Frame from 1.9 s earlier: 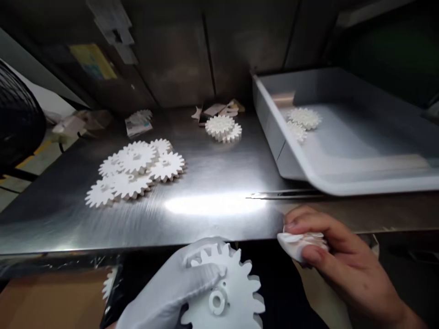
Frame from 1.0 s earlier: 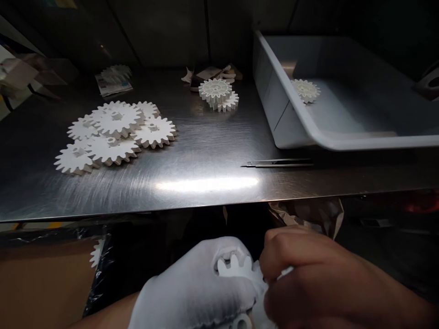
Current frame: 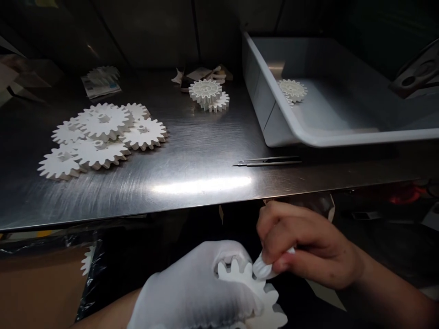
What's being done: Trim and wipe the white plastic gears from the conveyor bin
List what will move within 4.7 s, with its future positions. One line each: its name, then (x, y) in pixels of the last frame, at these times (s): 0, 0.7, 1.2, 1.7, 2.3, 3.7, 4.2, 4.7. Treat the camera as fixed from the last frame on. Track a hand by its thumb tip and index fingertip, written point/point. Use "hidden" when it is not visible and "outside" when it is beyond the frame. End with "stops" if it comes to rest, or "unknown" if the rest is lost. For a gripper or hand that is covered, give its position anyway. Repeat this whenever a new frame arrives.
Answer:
white plastic gear: (246, 303) (252, 318) (253, 317) (255, 321) (254, 315) (220, 295) (230, 320) (233, 312)
small white wiping cloth: (268, 265) (282, 293) (297, 249) (273, 308) (278, 275) (277, 235) (266, 294) (266, 268)
left hand: (265, 309)/(242, 293) (285, 325)/(270, 313) (282, 324)/(250, 305) (284, 316)/(273, 305) (282, 310)/(277, 293) (246, 272)/(237, 267) (263, 314)/(248, 306) (261, 311)/(238, 299)
right hand: (281, 261)/(275, 269) (284, 297)/(290, 299) (308, 267)/(284, 244) (292, 299)/(285, 315) (286, 272)/(282, 285) (279, 238)/(269, 233) (268, 309)/(269, 312) (273, 267)/(270, 262)

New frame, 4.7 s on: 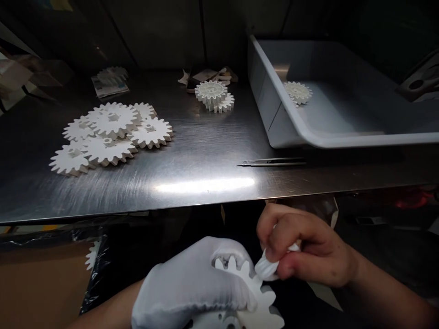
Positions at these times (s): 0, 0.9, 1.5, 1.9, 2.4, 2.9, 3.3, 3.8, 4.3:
white plastic gear: (237, 306) (240, 307) (248, 303) (254, 311) (255, 307) (248, 304) (239, 308) (250, 309) (260, 299)
small white wiping cloth: (270, 264) (278, 282) (293, 242) (289, 291) (290, 250) (299, 262) (263, 255) (268, 242) (292, 260)
left hand: (266, 307)/(242, 294) (270, 309)/(252, 293) (279, 312)/(254, 290) (289, 322)/(272, 310) outside/(254, 304) (282, 318)/(250, 295) (264, 304)/(243, 284) (264, 310)/(247, 291) (259, 303)/(256, 296)
right hand: (278, 264)/(275, 259) (297, 288)/(289, 283) (301, 250)/(289, 240) (301, 289)/(301, 313) (303, 253)/(299, 259) (310, 263)/(305, 269) (284, 261)/(267, 268) (283, 249)/(273, 254) (302, 261)/(295, 261)

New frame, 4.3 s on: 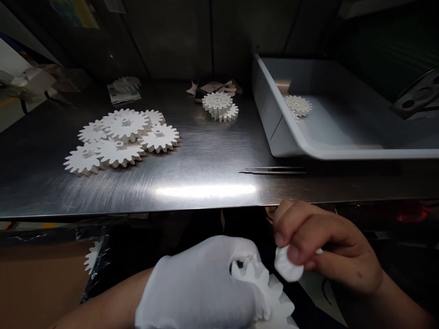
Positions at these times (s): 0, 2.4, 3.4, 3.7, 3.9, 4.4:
white plastic gear: (259, 302) (224, 291) (222, 289) (218, 283) (216, 278) (212, 273)
small white wiping cloth: (289, 263) (275, 245) (268, 274) (254, 239) (270, 238) (250, 228)
left hand: (258, 306)/(255, 298) (240, 264)/(228, 272) (229, 257)/(221, 268) unknown
right hand: (300, 265)/(293, 264) (277, 252)/(267, 237) (287, 272)/(274, 275) (272, 244)/(256, 243) (280, 243)/(272, 241) (264, 239)/(248, 235)

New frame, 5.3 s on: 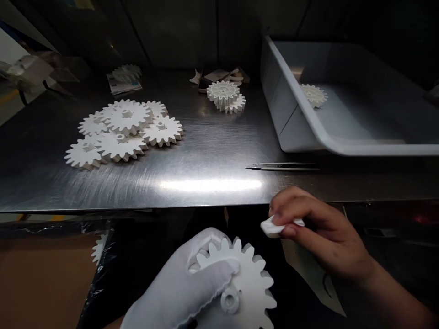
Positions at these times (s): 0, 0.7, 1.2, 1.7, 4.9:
white plastic gear: (232, 292) (234, 280) (248, 304) (247, 311) (192, 304)
small white wiping cloth: (276, 226) (282, 226) (277, 245) (258, 263) hidden
left hand: (240, 261)/(227, 265) (239, 254)/(229, 255) (256, 280)/(250, 271) (288, 311)/(237, 300) (215, 293)/(206, 292)
right hand: (280, 231)/(273, 231) (287, 227)/(282, 224) (287, 245)/(275, 243) (282, 273)/(259, 279) unknown

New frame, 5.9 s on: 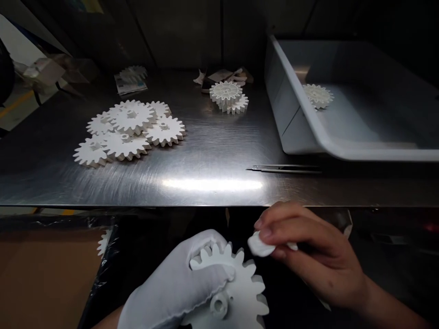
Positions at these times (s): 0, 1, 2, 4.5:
white plastic gear: (224, 295) (215, 273) (209, 261) (91, 138)
small white wiping cloth: (263, 243) (273, 232) (268, 230) hidden
left hand: (233, 272)/(224, 271) (216, 238)/(207, 251) (204, 254)/(206, 235) (241, 102)/(228, 70)
right hand: (276, 248)/(266, 243) (276, 236)/(266, 231) (278, 232)/(266, 230) unknown

